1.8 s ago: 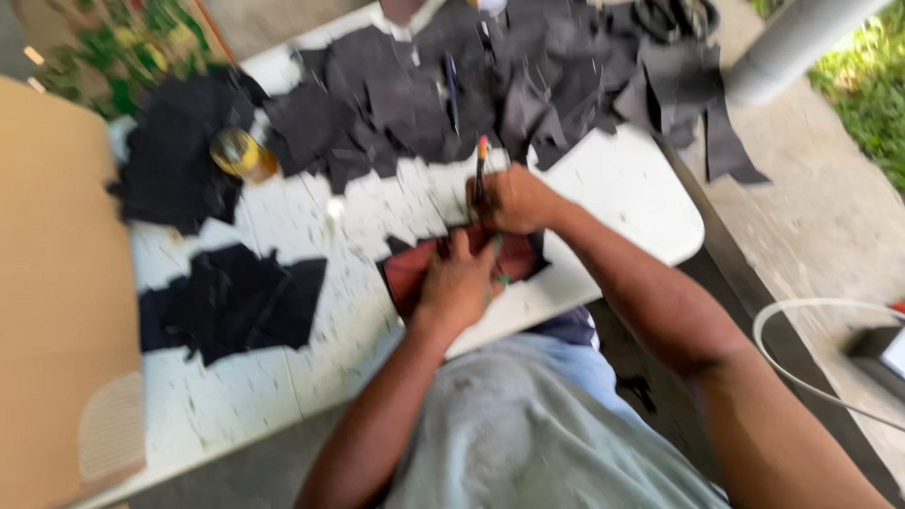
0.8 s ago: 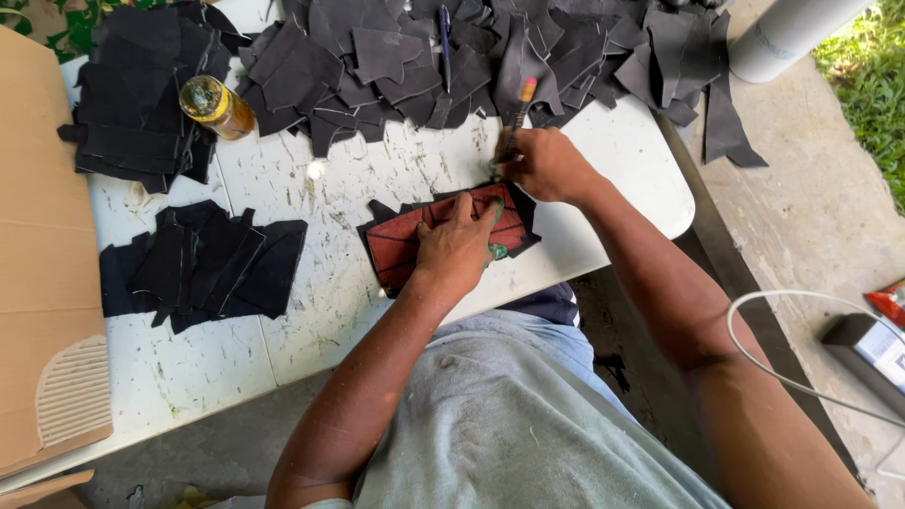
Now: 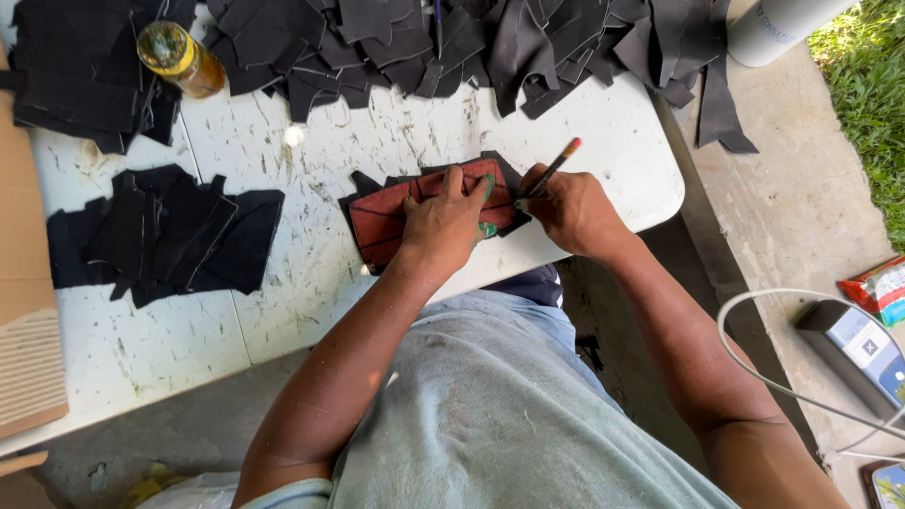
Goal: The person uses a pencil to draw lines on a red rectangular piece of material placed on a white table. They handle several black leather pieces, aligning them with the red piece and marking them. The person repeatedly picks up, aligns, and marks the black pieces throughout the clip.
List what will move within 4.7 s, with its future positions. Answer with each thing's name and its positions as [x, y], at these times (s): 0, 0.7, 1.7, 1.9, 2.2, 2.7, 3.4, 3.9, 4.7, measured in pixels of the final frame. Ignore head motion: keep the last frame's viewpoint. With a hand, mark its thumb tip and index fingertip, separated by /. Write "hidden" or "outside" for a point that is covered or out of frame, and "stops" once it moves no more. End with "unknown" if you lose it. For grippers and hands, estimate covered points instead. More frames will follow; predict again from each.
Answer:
black pencil with pink eraser: [547, 173] [550, 173] [548, 177] [554, 173] [562, 192] [558, 196] [590, 201] [563, 205] [535, 203]
left hand: [479, 230]/[484, 176] [480, 229]/[486, 179] [478, 233]/[486, 179] [480, 233]/[487, 178] [465, 217]/[493, 183] [464, 218]/[491, 184] [472, 216]/[491, 183] [466, 214]/[491, 179] [462, 217]/[491, 181]
right hand: [527, 199]/[526, 186] [524, 210]/[526, 199] [525, 213]/[525, 201] [525, 211]/[526, 198] [526, 223]/[526, 216] [526, 224]/[521, 216] [539, 225]/[533, 219] [517, 227]/[515, 224] [517, 229]/[506, 217]

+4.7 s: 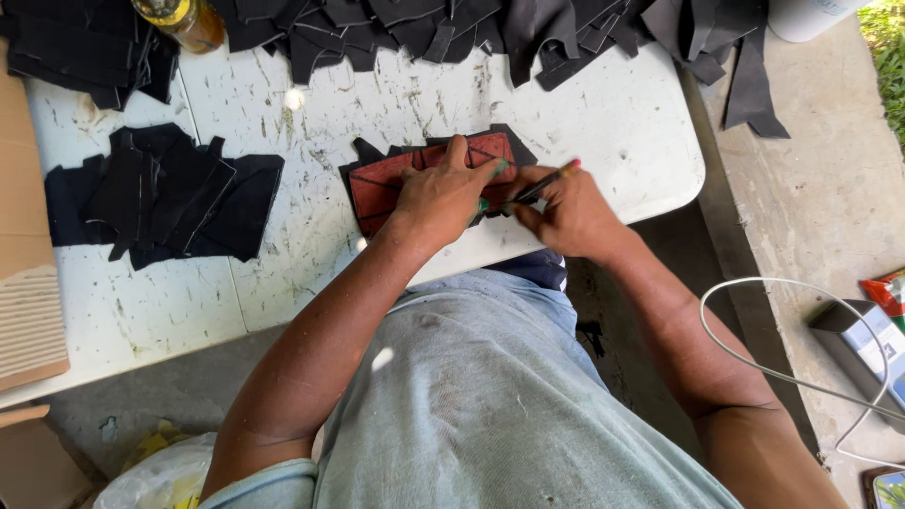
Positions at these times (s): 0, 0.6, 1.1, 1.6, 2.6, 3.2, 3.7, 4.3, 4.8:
black pencil with pink eraser: [542, 185] [556, 180] [515, 200] [501, 203] [481, 231] [440, 242] [450, 230] [441, 222] [547, 191]
left hand: [466, 196]/[498, 160] [462, 199]/[488, 165] [442, 206]/[491, 170] [424, 216]/[461, 182] [409, 215]/[445, 202] [395, 230]/[450, 196] [394, 221]/[449, 194] [399, 225]/[449, 198] [380, 212]/[448, 196]
right hand: [521, 211]/[510, 198] [502, 208]/[508, 199] [479, 224]/[479, 215] [468, 230]/[470, 216] [451, 248]/[437, 239] [406, 257]/[393, 246] [417, 251]/[413, 242] [430, 244]/[429, 231] [508, 215]/[506, 205]

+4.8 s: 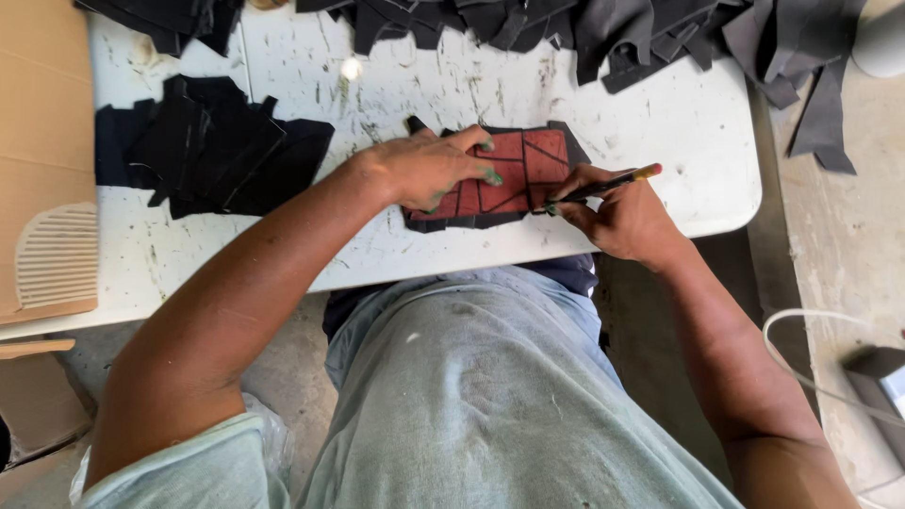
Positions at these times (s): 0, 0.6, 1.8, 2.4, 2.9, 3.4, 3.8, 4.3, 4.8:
black pencil with pink eraser: [600, 188] [548, 196] [428, 187] [432, 183] [433, 169] [435, 160] [436, 171] [397, 145] [415, 80]
left hand: [422, 186]/[491, 179] [413, 192]/[476, 182] [517, 243]/[515, 186] [518, 241]/[516, 188] [521, 241]/[514, 188] [525, 252]/[495, 204] [520, 242]/[510, 187] [522, 248]/[512, 188] [502, 219]/[520, 169]
right hand: [555, 207]/[555, 197] [520, 219]/[516, 210] [414, 215]/[427, 206] [416, 211]/[432, 202] [419, 213]/[429, 205] [417, 204]/[419, 200] [422, 208]/[438, 203] [400, 179]/[402, 162] [405, 130]/[405, 124]

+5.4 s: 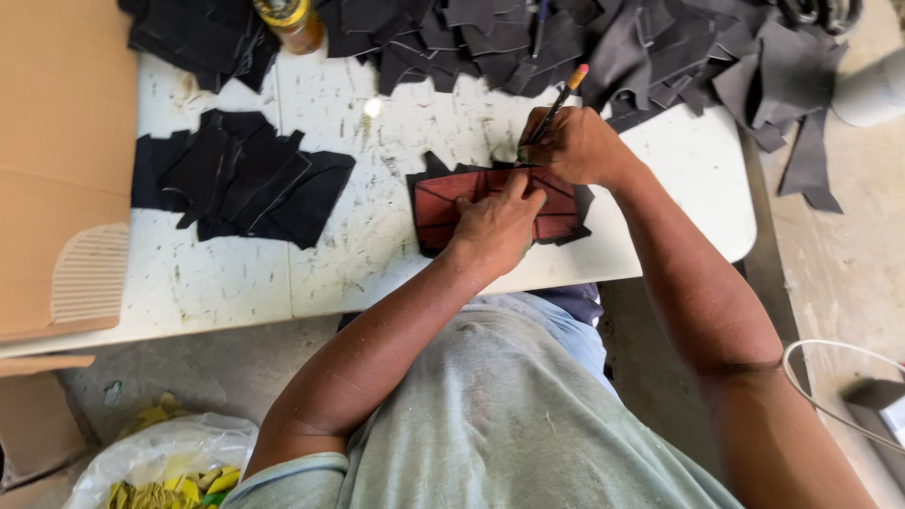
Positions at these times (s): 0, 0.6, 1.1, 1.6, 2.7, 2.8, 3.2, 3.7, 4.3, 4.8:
black pencil with pink eraser: [553, 110] [614, 132] [690, 142] [795, 156] [742, 141] [740, 148] [747, 188] [766, 216] [503, 219] [609, 207]
red rectangular template with black lines: [495, 208] [493, 214] [531, 283] [483, 250] [468, 197] [468, 197] [468, 197] [468, 197] [467, 181] [563, 175]
black patchwork leather panel: [499, 209] [499, 209] [534, 281] [708, 217] [536, 135] [542, 136] [567, 253] outside hidden hidden
black patchwork leather panel with pointed tabs: [202, 170] [202, 170] [202, 170] [202, 170] [202, 170] [202, 170] [202, 170] [202, 170] [202, 170] [199, 190]
left hand: [530, 227]/[532, 202] [542, 232]/[555, 182] [532, 333]/[514, 247] [519, 288]/[488, 215] [437, 149]/[442, 153] [433, 154]/[443, 159] [486, 254]/[489, 230] outside [165, 166]/[150, 150] [195, 187]/[181, 173]
right hand: [533, 153]/[538, 150] [583, 163]/[591, 155] [587, 260]/[592, 241] [721, 184]/[719, 173] [652, 190]/[655, 168] [653, 192]/[658, 171] [687, 232]/[690, 210] [674, 246]/[667, 215] [517, 236]/[503, 195] [618, 224]/[616, 195]

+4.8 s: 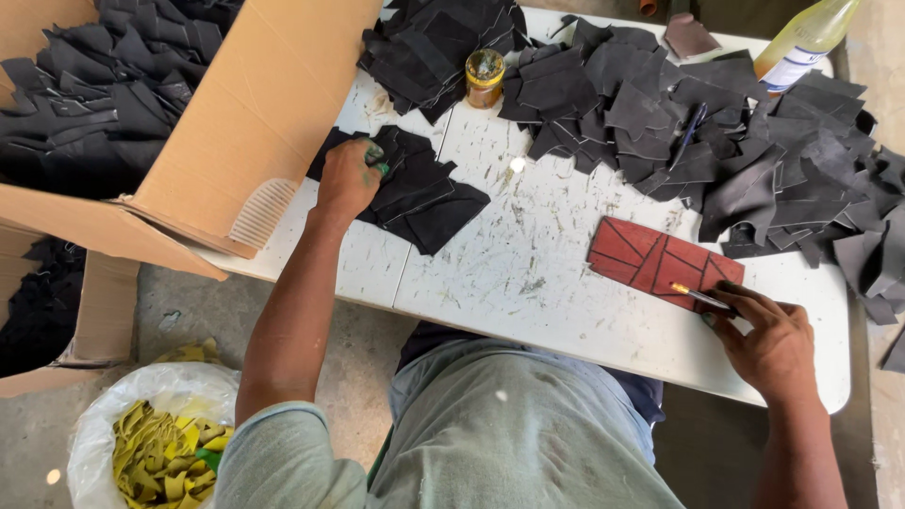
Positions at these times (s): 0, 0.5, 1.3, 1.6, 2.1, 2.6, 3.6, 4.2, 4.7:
black pencil with pink eraser: [710, 300] [523, 284] [484, 230] [656, 267] [842, 200] [821, 221] stops
red rectangular template with black lines: [665, 266] [761, 301] [761, 301] [761, 301] [761, 301] [761, 301] [761, 301] [761, 301] [754, 291]
black patchwork leather panel with pointed tabs: [376, 170] [372, 175] outside [568, 209] [673, 248] [689, 270] [654, 295] [645, 311] [662, 295]
left hand: [375, 166]/[372, 152] [393, 184]/[376, 163] [346, 99]/[342, 100] [547, 224]/[530, 213] [597, 299]/[570, 228] [614, 254]/[627, 212] [579, 266]/[589, 249] [593, 275]/[600, 263] [581, 252]/[572, 228]
right hand: [712, 319]/[718, 293] [553, 271]/[537, 255] [525, 238]/[501, 202] [672, 286]/[674, 253] [838, 241]/[857, 206] [676, 295]/[672, 250] [657, 288]/[683, 235] [621, 290]/[626, 277] [722, 293]/[736, 246]

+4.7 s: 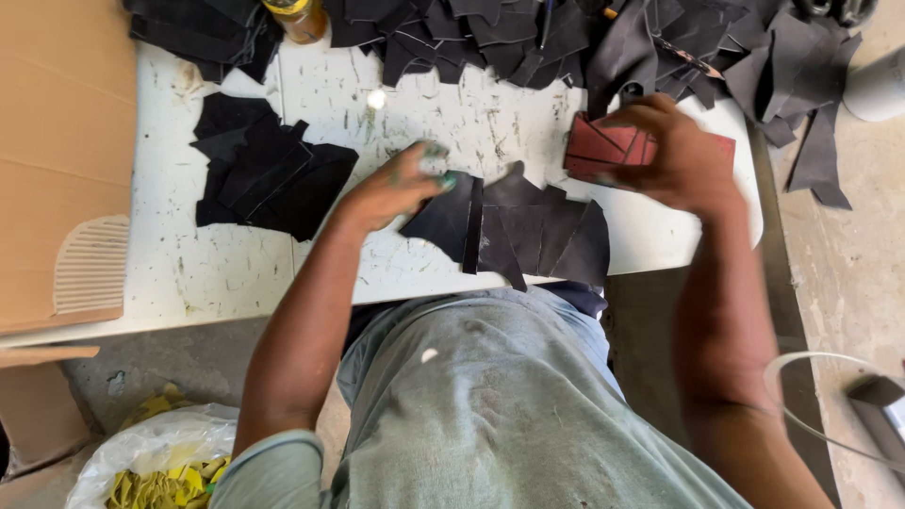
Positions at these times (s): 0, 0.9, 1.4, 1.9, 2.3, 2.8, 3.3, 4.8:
red rectangular template with black lines: [649, 154] [532, 213] [510, 227] [508, 203] [511, 207] [510, 202] [515, 204] [507, 210]
black patchwork leather panel with pointed tabs: [512, 229] [495, 226] [500, 217] [503, 201] [505, 204] [511, 193] [516, 194] [509, 185]
left hand: [451, 188]/[440, 159] [411, 171]/[433, 187] [437, 211]/[437, 178] [435, 200]/[432, 155] [443, 205]/[443, 173] [441, 195]/[439, 163] [448, 199]/[450, 163] [443, 193]/[447, 150]
right hand: [603, 180]/[603, 123] [589, 270]/[573, 212] [562, 245]/[583, 154] [578, 195]/[574, 179] [575, 192]/[570, 179] [587, 195]/[585, 179] [596, 196]/[593, 182] [580, 215]/[578, 186]

